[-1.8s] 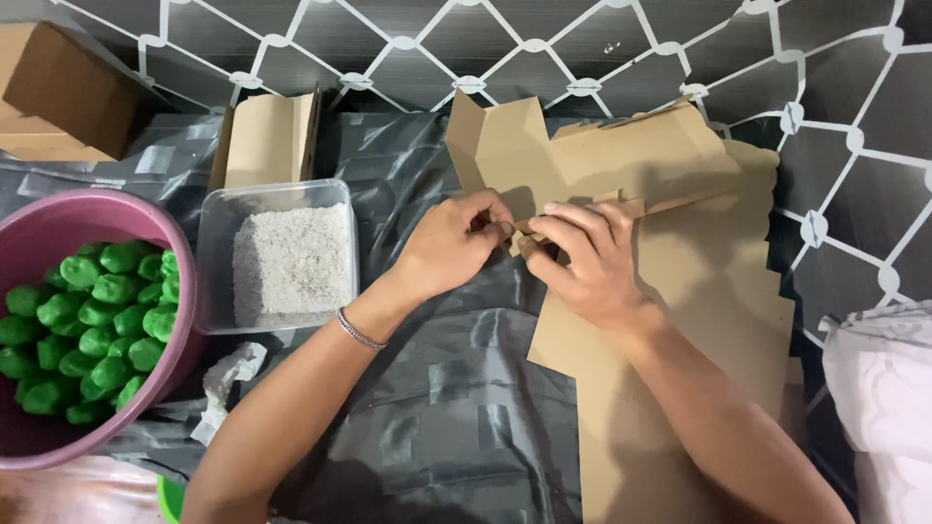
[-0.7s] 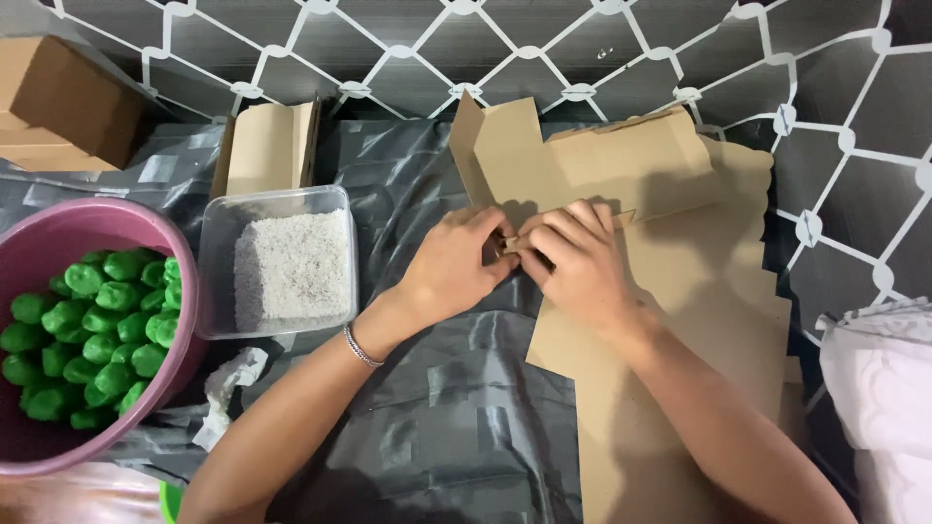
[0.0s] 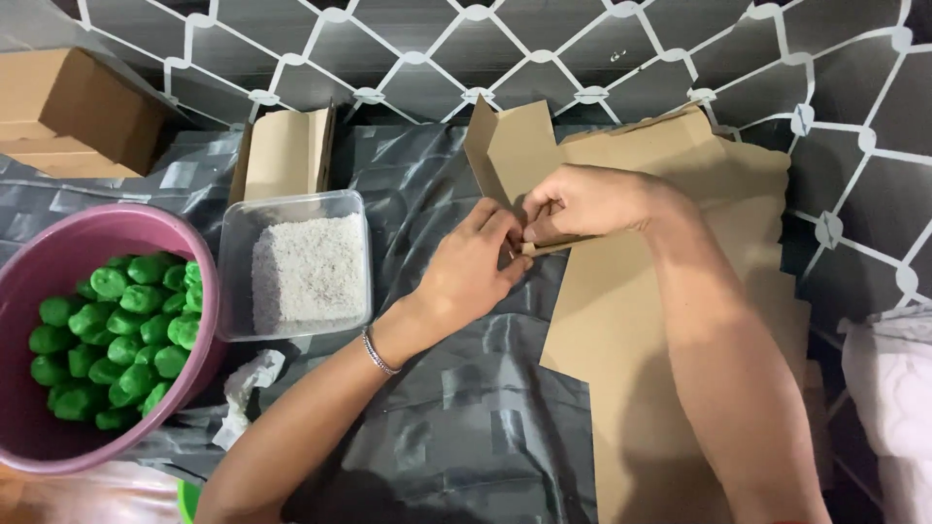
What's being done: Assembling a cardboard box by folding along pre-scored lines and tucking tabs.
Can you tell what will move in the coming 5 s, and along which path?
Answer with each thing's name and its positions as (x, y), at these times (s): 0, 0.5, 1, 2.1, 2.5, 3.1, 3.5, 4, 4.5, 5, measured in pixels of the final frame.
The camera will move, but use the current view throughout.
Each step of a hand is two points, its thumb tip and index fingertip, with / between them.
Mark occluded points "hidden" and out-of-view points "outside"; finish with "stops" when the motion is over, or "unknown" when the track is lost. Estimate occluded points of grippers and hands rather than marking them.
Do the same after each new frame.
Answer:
brown cardboard folding box: (575, 157) (588, 165) (600, 184) (598, 196) (583, 175) (591, 153) (579, 153) (567, 159) (576, 159) (545, 159)
left hand: (522, 259)/(512, 242) (524, 265)/(515, 249) (511, 249)/(509, 252) (506, 247)/(504, 233) (544, 235)/(550, 234) (563, 235)/(570, 234) (552, 229)/(559, 233) (575, 235)/(571, 234) (571, 228)/(573, 210) (551, 212)/(560, 222)
right hand: (533, 235)/(527, 243) (545, 237)/(549, 247) (539, 241)/(549, 252) (658, 268)/(651, 260) (648, 225)/(642, 233) (601, 215)/(605, 226) (577, 258)/(575, 254) (586, 249)/(590, 234) (589, 240)/(593, 251) (605, 243)/(597, 254)

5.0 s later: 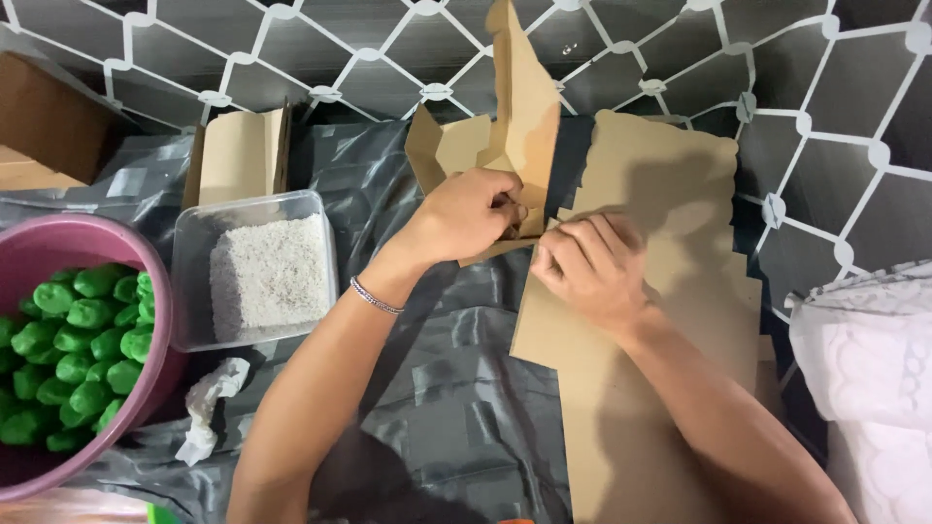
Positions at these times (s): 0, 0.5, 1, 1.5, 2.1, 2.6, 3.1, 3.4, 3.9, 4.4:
brown cardboard folding box: (498, 151) (508, 164) (507, 166) (503, 165) (470, 162) stops
left hand: (508, 204)/(519, 213) (513, 213)/(513, 226) (511, 212)/(511, 227) (514, 215)/(518, 225) (514, 216)/(537, 218) (518, 215)/(524, 223) (516, 220)/(524, 226) (522, 220)/(528, 226) stops

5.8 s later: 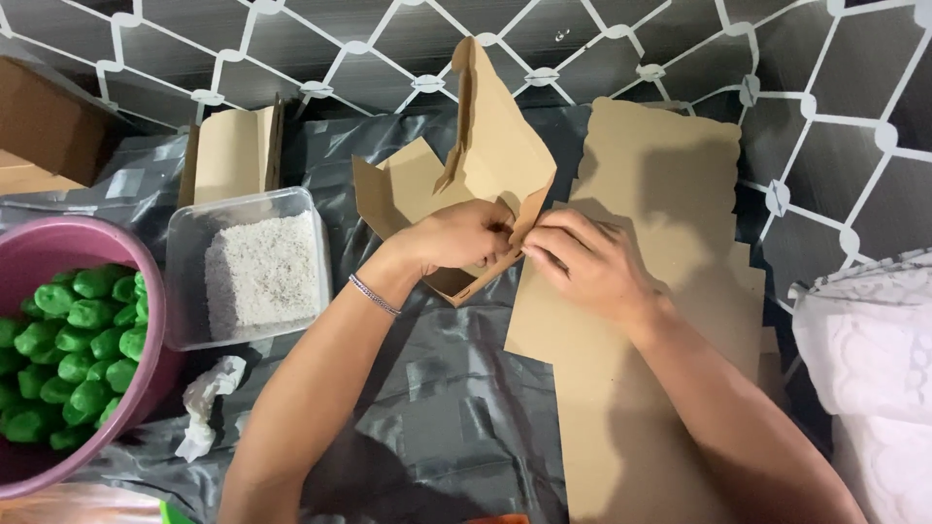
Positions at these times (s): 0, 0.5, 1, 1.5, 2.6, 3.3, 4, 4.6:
brown cardboard folding box: (466, 182) (471, 173) (462, 169) (453, 170) (439, 168) (429, 170) (431, 153) (447, 160)
left hand: (505, 242)/(511, 244) (540, 257)/(521, 198) (503, 223)/(511, 148) (413, 250)/(431, 228) (444, 277)/(453, 240) (524, 249)/(519, 169) (478, 209)/(482, 210) (508, 216)/(504, 229)
right hand: (528, 235)/(529, 241) (540, 221)/(539, 219) (537, 229)/(530, 213) (526, 252)/(533, 185) (526, 241)/(539, 173) (522, 260)/(529, 181) (515, 241)/(518, 248) (533, 228)/(533, 245)

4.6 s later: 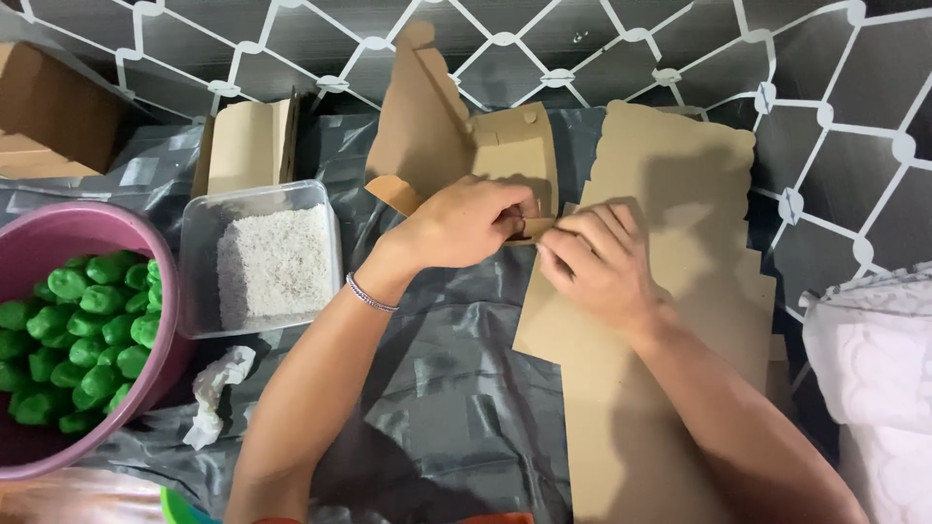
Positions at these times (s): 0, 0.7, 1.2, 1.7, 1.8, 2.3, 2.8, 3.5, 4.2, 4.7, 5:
left hand: (524, 215)/(519, 228) (528, 209)/(547, 206) (536, 193)/(553, 184) (520, 197)/(538, 181) (527, 200)/(542, 185) (542, 188)/(546, 197) (540, 190)/(558, 195) (524, 200)/(531, 218) (527, 208)/(542, 223) (529, 212)/(548, 223) (527, 211)/(550, 226)
right hand: (549, 227)/(549, 244) (581, 214)/(563, 233) (579, 210)/(590, 192) (560, 220)/(569, 198) (563, 213)/(571, 193) (574, 210)/(587, 186) (569, 215)/(589, 185) (542, 238)/(558, 203) (537, 239)/(556, 206) (541, 240)/(560, 198) (540, 240)/(561, 196)

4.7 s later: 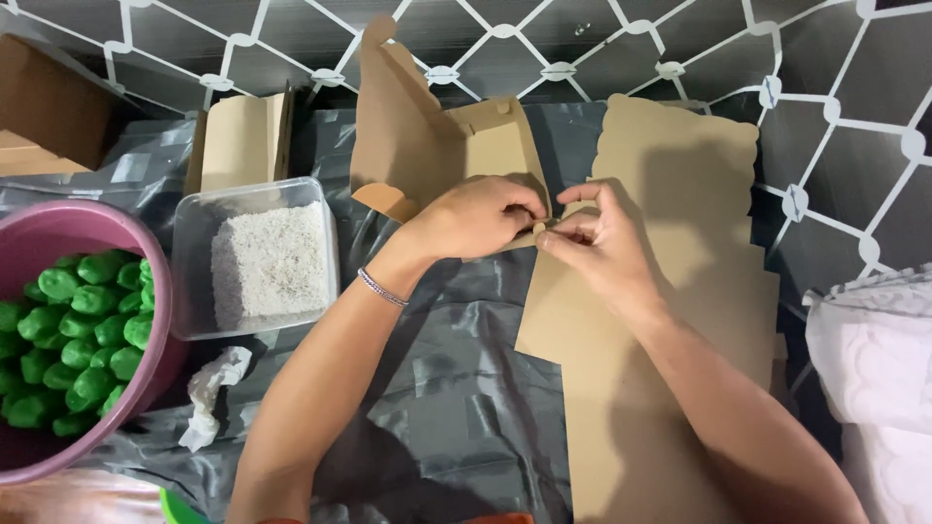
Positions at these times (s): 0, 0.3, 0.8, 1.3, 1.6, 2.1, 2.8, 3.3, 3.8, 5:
brown cardboard folding box: (449, 154) (448, 154) (448, 155) (439, 159) (447, 157) (450, 160) (438, 162) (443, 160) (489, 127) (469, 140)
left hand: (529, 211)/(548, 222) (526, 210)/(550, 225) (523, 209)/(544, 217) (527, 214)/(529, 224) (523, 211)/(512, 239) (512, 212)/(506, 239) (516, 229)/(501, 250) (527, 237)/(542, 178) (533, 202)/(563, 158) (427, 199)/(427, 200)
right hand: (540, 240)/(561, 197) (539, 239)/(561, 194) (541, 234)/(559, 193) (530, 244)/(550, 194) (531, 257)/(533, 216) (529, 258)/(530, 236) (530, 246)/(525, 243) (539, 231)/(531, 223) (556, 220)/(557, 217) (457, 217)/(458, 223)

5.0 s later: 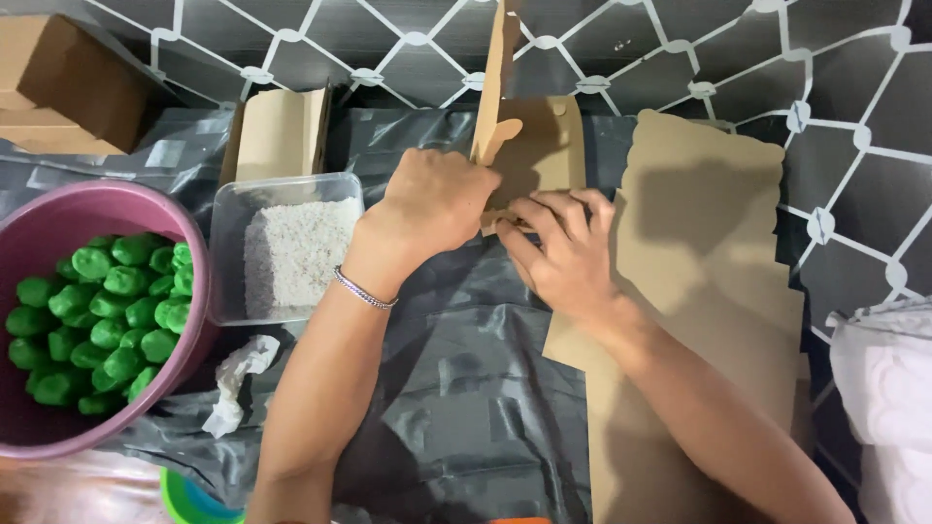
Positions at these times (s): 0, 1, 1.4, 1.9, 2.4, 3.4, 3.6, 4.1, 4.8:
brown cardboard folding box: (517, 146) (554, 149) (546, 145) (554, 150) (561, 158) (566, 171) (557, 173) (562, 171) (565, 170)
left hand: (468, 201)/(468, 202) (485, 206)/(523, 192) (495, 223)/(502, 220) (504, 225)/(498, 234) (500, 234)/(501, 242) (487, 241)/(495, 244) (484, 240)/(492, 241) (498, 238)/(497, 242) (504, 243)/(504, 250)
right hand: (503, 220)/(501, 225) (533, 200)/(528, 187) (519, 204)/(517, 198) (526, 208)/(530, 221) (516, 204)/(508, 218) (531, 223)/(523, 237) (524, 223)/(518, 235) (534, 229)/(534, 249) (528, 235)/(513, 239)

